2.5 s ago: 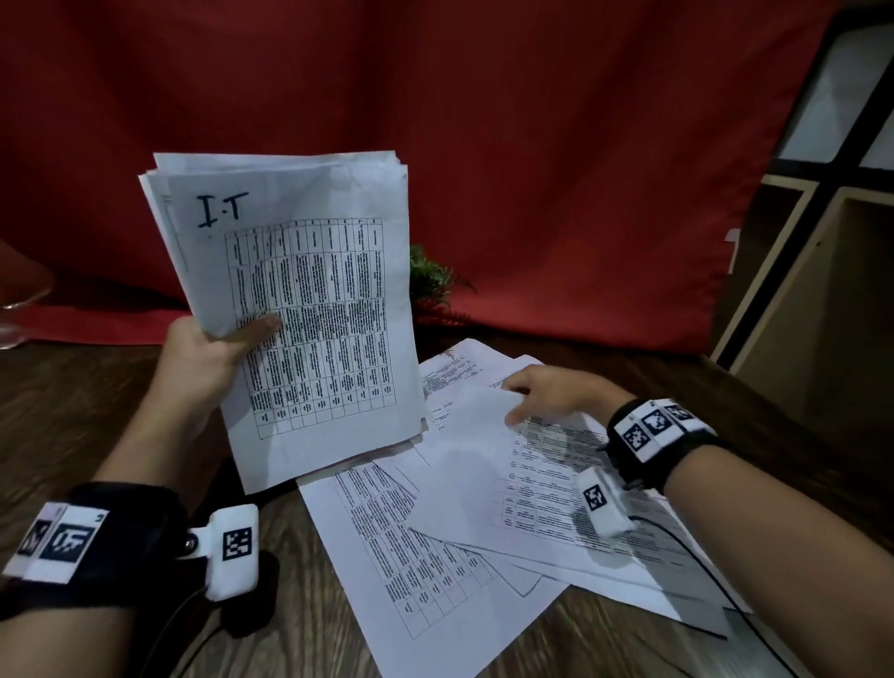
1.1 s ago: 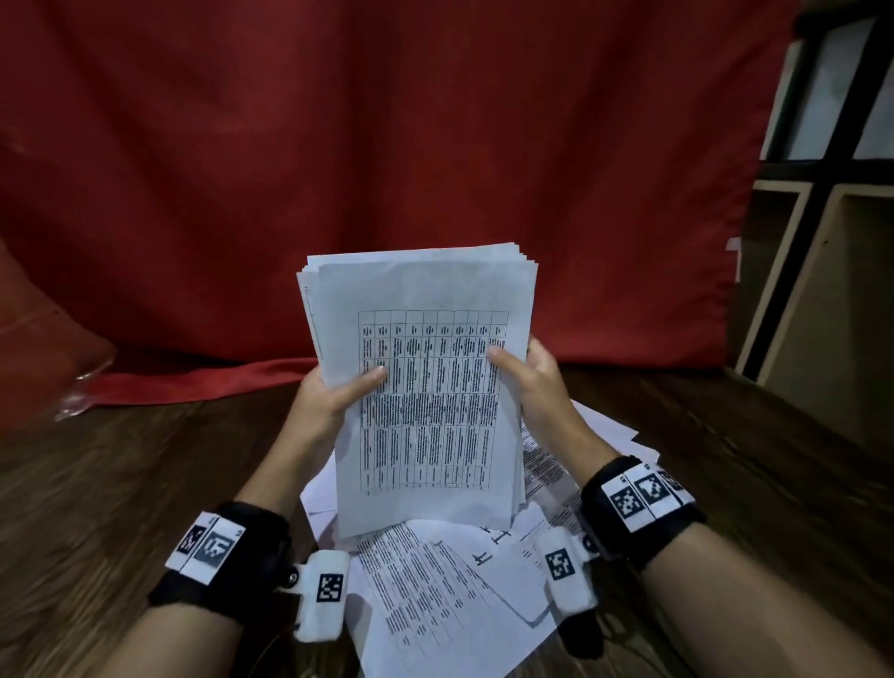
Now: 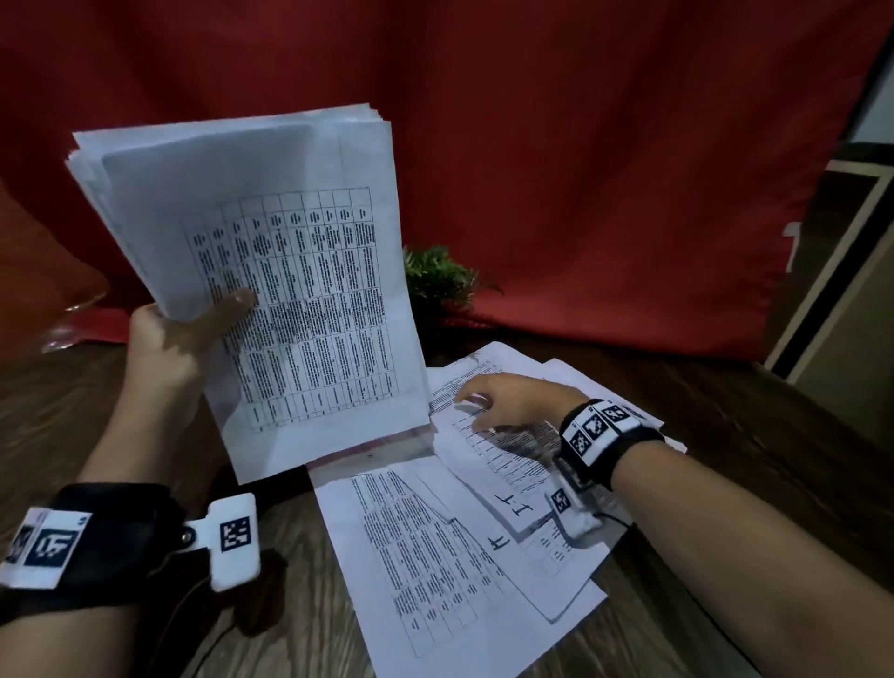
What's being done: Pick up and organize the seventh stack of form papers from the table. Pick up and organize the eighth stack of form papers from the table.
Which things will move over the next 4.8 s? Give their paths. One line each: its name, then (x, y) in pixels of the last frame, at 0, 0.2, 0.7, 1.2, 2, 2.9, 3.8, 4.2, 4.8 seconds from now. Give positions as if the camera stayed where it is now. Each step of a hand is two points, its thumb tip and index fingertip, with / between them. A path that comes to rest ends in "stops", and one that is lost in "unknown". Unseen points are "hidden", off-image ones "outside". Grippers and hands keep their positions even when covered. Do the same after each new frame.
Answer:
thick stack of form papers: (279, 301) (257, 289) (259, 281) (238, 274) (243, 277) (271, 304) (444, 373) (436, 325) (439, 341)
form sheets marked I.T: (528, 461) (508, 453) (511, 453) (505, 455) (543, 458) (524, 484) (466, 385) hidden hidden
left hand: (246, 295)/(235, 273) (224, 283)/(211, 263) (231, 283)/(221, 262) (213, 277)/(200, 264) (220, 276)/(196, 252) (247, 300)/(241, 284) (337, 288)/(373, 291) (379, 280)/(360, 250) (409, 332)/(402, 295)
right hand: (475, 428)/(459, 404) (466, 435)/(449, 399) (467, 432)/(444, 405) (466, 435)/(431, 407) (483, 423)/(472, 420) (475, 434)/(467, 425) (523, 257)/(530, 253) (512, 288)/(511, 267) (510, 333)/(500, 309)

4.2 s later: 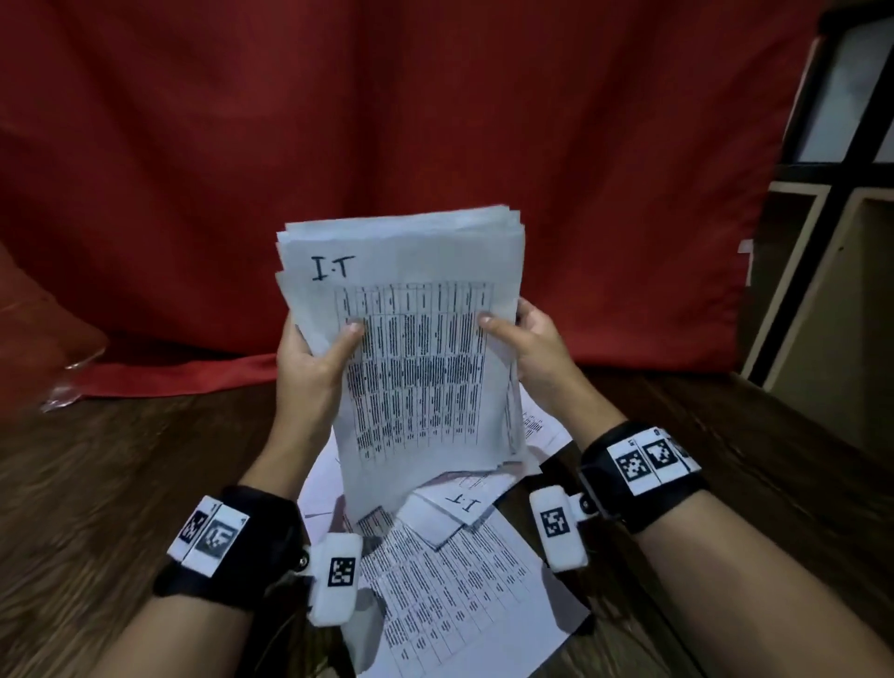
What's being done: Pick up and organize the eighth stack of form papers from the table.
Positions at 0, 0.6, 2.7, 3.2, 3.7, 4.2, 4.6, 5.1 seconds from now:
thick stack of form papers: (411, 361) (417, 375) hidden hidden (184, 340) (384, 373) (406, 378) (412, 391)
form sheets marked I.T: (482, 482) (482, 482) (429, 455) (428, 455) (401, 397) (393, 385) (410, 388) hidden
left hand: (356, 324)/(336, 299) (387, 369)/(379, 336) unknown
right hand: (480, 322)/(478, 302) (483, 363)/(472, 341) (412, 437)/(394, 413) (413, 419)/(419, 408) (429, 339)/(441, 336) (458, 311)/(457, 300) (476, 327)/(474, 314) (489, 304)/(499, 285)

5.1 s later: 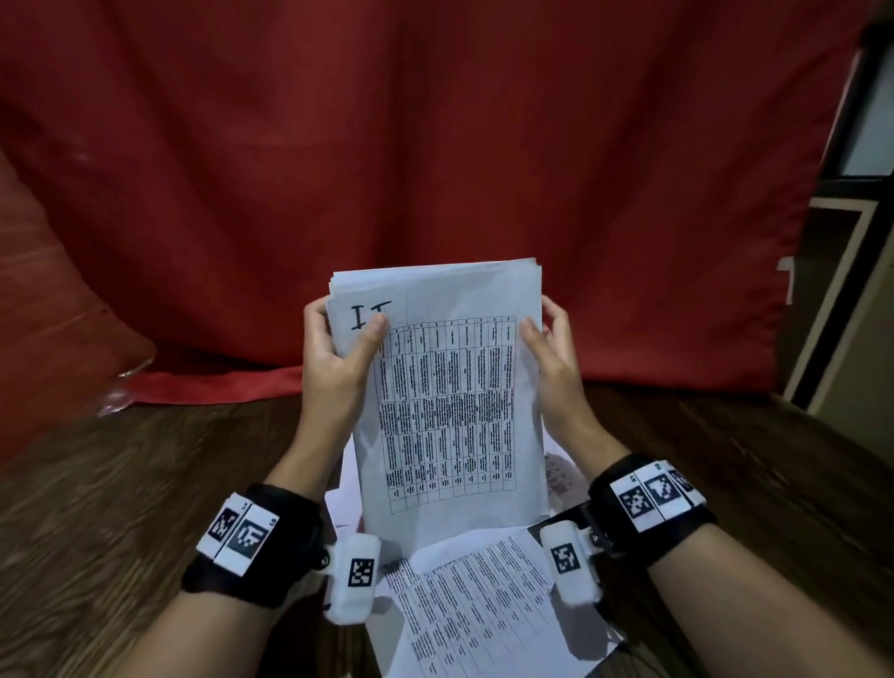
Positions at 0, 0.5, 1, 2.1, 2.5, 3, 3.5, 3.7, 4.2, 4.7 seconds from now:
thick stack of form papers: (443, 405) (447, 406) (443, 399) (204, 347) (190, 342) (180, 341) (192, 355) (174, 360) (318, 376) (444, 400)
printed form sheets: hidden (554, 488) (554, 488) (450, 499) (458, 501) (412, 474) (412, 475) (420, 471) (388, 363) (452, 401)
left hand: (382, 318)/(353, 306) (408, 347)/(405, 334) (404, 388)/(404, 379) (178, 339)/(161, 336) (145, 341)/(142, 329) (119, 341)/(121, 330) (159, 354)/(147, 355) (134, 348)/(116, 354) (314, 372)/(315, 376) (402, 380)/(417, 379)
right hand: (519, 322)/(529, 303) (508, 343)/(502, 336) (477, 407)/(480, 389) (428, 478)/(414, 443) (428, 458)/(425, 452) (393, 443)/(392, 435) (393, 443)/(396, 421) (402, 434)/(402, 422) (443, 302)/(440, 281) (499, 321)/(504, 310)

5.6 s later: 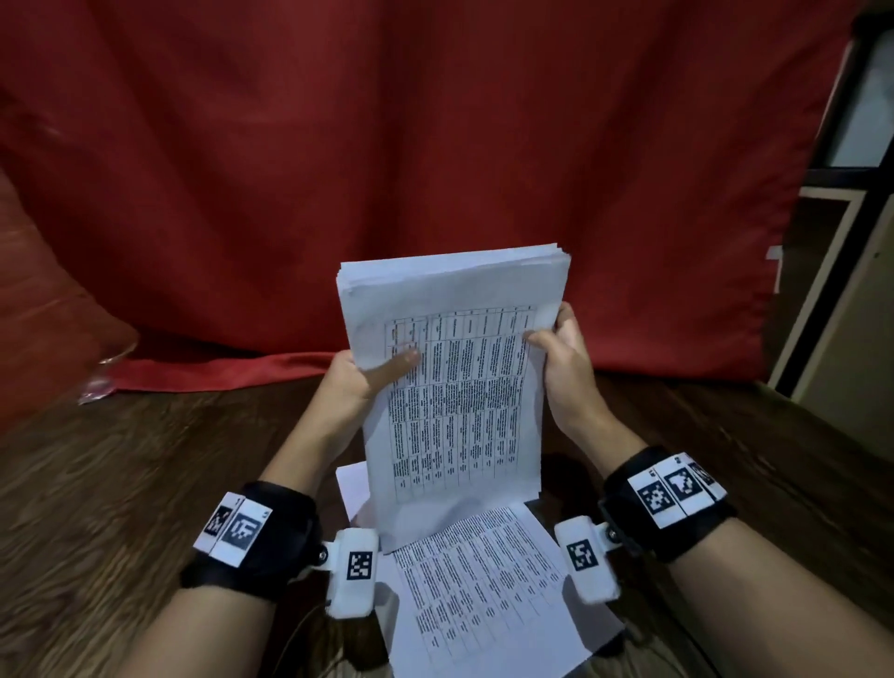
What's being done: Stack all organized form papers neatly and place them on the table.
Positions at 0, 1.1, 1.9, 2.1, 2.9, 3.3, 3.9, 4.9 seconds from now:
thick stack of form papers: (455, 391) (224, 361) (436, 385) (436, 380) (446, 368) (441, 372) (442, 355) (436, 382)
form sheet with printed table: (472, 573) (469, 528) (441, 344) (441, 374) hidden hidden hidden hidden
left hand: (419, 350)/(420, 335) (161, 314)/(160, 319) (389, 351)/(400, 363) (390, 340)/(397, 338) (391, 312)/(376, 284) (396, 316)/(373, 292) (370, 288)/(285, 223) (357, 366)/(360, 356)
right hand: (527, 337)/(528, 311) (463, 473)/(466, 460) (487, 307)/(492, 293) (495, 326)/(500, 307) (515, 331)/(522, 306) (498, 339)/(514, 309) (479, 336)/(486, 340) (532, 354)/(527, 347)

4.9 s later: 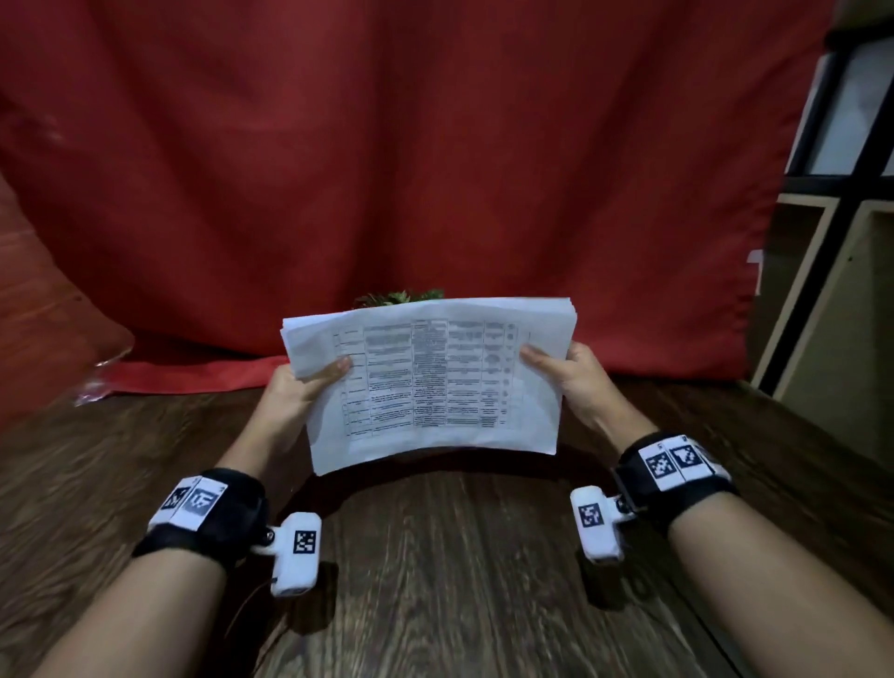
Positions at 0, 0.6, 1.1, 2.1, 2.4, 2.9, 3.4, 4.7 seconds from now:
thick stack of form papers: (430, 380) (431, 408) (432, 380) (436, 377) (436, 378) (435, 386) (424, 375) (409, 422)
left hand: (354, 365)/(357, 356) (371, 412)/(365, 401) (433, 336)/(414, 341) (393, 342)/(387, 333) (398, 343)/(389, 339) (403, 393)/(398, 374) (395, 328)/(388, 259) (332, 393)/(332, 383)
right hand: (523, 353)/(519, 346) (519, 397)/(513, 387) (476, 307)/(478, 303) (492, 333)/(489, 323) (482, 343)/(484, 332) (475, 385)/(476, 373) (459, 352)/(480, 359) (504, 373)/(504, 358)

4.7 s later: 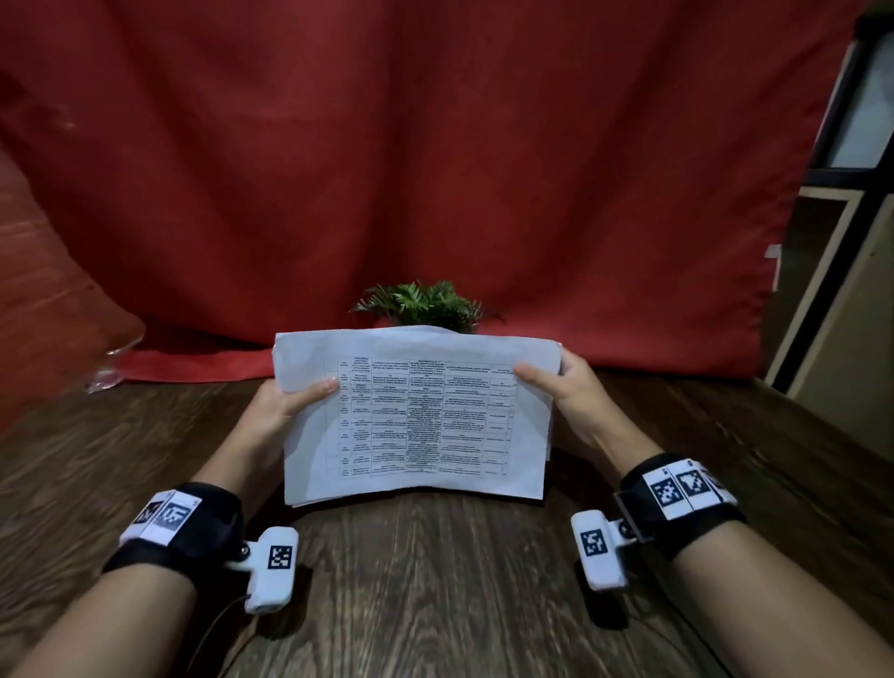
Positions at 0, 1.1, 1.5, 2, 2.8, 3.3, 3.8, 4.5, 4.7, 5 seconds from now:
thick stack of form papers: (419, 414) (433, 406) (433, 388) (448, 358) (434, 383) (435, 384) (433, 383) (435, 380) (439, 387) (446, 390)
left hand: (342, 384)/(342, 373) (369, 422)/(367, 405) (426, 372)/(428, 310) (406, 313)/(404, 315) (402, 369)/(398, 359) (382, 303)/(335, 231) (372, 281)/(379, 253) (384, 339)/(392, 324) (396, 391)/(410, 378) (407, 403)/(408, 411)
right hand: (515, 366)/(515, 351) (509, 411)/(504, 393) (482, 348)/(511, 350) (528, 303)/(500, 300) (475, 376)/(477, 363) (477, 374)/(476, 354) (496, 313)/(496, 278) (482, 347)/(485, 327) (485, 392)/(477, 384) (494, 402)/(484, 406)

